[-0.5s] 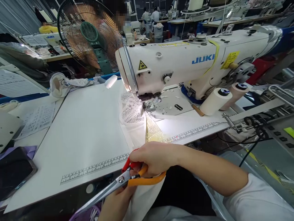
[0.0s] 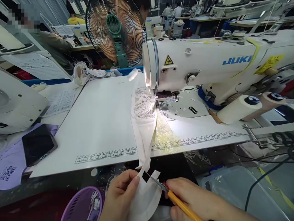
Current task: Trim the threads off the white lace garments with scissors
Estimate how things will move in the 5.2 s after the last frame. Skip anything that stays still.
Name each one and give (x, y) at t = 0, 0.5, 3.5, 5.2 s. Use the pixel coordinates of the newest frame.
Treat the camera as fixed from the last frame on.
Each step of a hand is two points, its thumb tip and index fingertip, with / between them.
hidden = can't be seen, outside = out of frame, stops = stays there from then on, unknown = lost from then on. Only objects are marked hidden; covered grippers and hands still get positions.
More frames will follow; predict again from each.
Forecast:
red and orange handled scissors: (147, 180) (158, 191) hidden hidden
white lace garment: (145, 200) (140, 209) hidden (173, 179)
left hand: (144, 176)/(140, 186) (143, 181)/(140, 194) unknown

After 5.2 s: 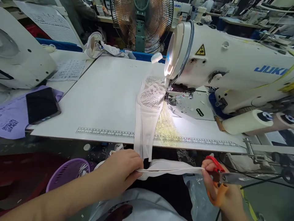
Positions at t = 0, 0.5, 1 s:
white lace garment: (168, 168) (161, 182) (146, 181)

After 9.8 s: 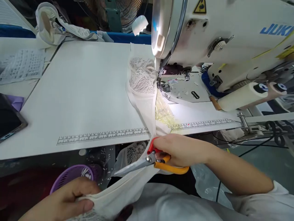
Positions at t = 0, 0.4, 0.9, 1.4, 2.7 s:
red and orange handled scissors: (153, 160) (135, 174) (135, 150) (131, 150) hidden
white lace garment: (115, 196) (148, 195) (139, 186) (144, 183) (134, 187)
right hand: (165, 161)/(164, 159) (150, 178)/(150, 170) (149, 158)/(154, 152) (146, 156)/(152, 151) unknown

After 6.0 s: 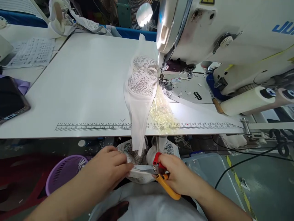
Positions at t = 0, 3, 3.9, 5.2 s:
red and orange handled scissors: (158, 170) hidden (174, 179) (163, 166)
white lace garment: (140, 175) (152, 177) (157, 170) (30, 107)
left hand: (127, 167)/(131, 175) (125, 176)/(137, 180) (145, 169)/(156, 173) (61, 49)/(50, 24)

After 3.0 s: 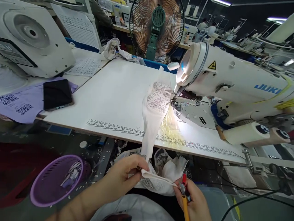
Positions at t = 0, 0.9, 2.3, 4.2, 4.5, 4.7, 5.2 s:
red and orange handled scissors: hidden (177, 190) (167, 176) (169, 166) (155, 184) (161, 180) (154, 163)
white lace garment: (157, 183) (161, 179) (93, 103) (102, 95) stops
white lace garment: (155, 112) (155, 112) (155, 112) (149, 159) (138, 182) (134, 181) (128, 165)
left hand: (138, 172)/(148, 176) (154, 172)/(162, 177) (120, 73)/(119, 60) unknown

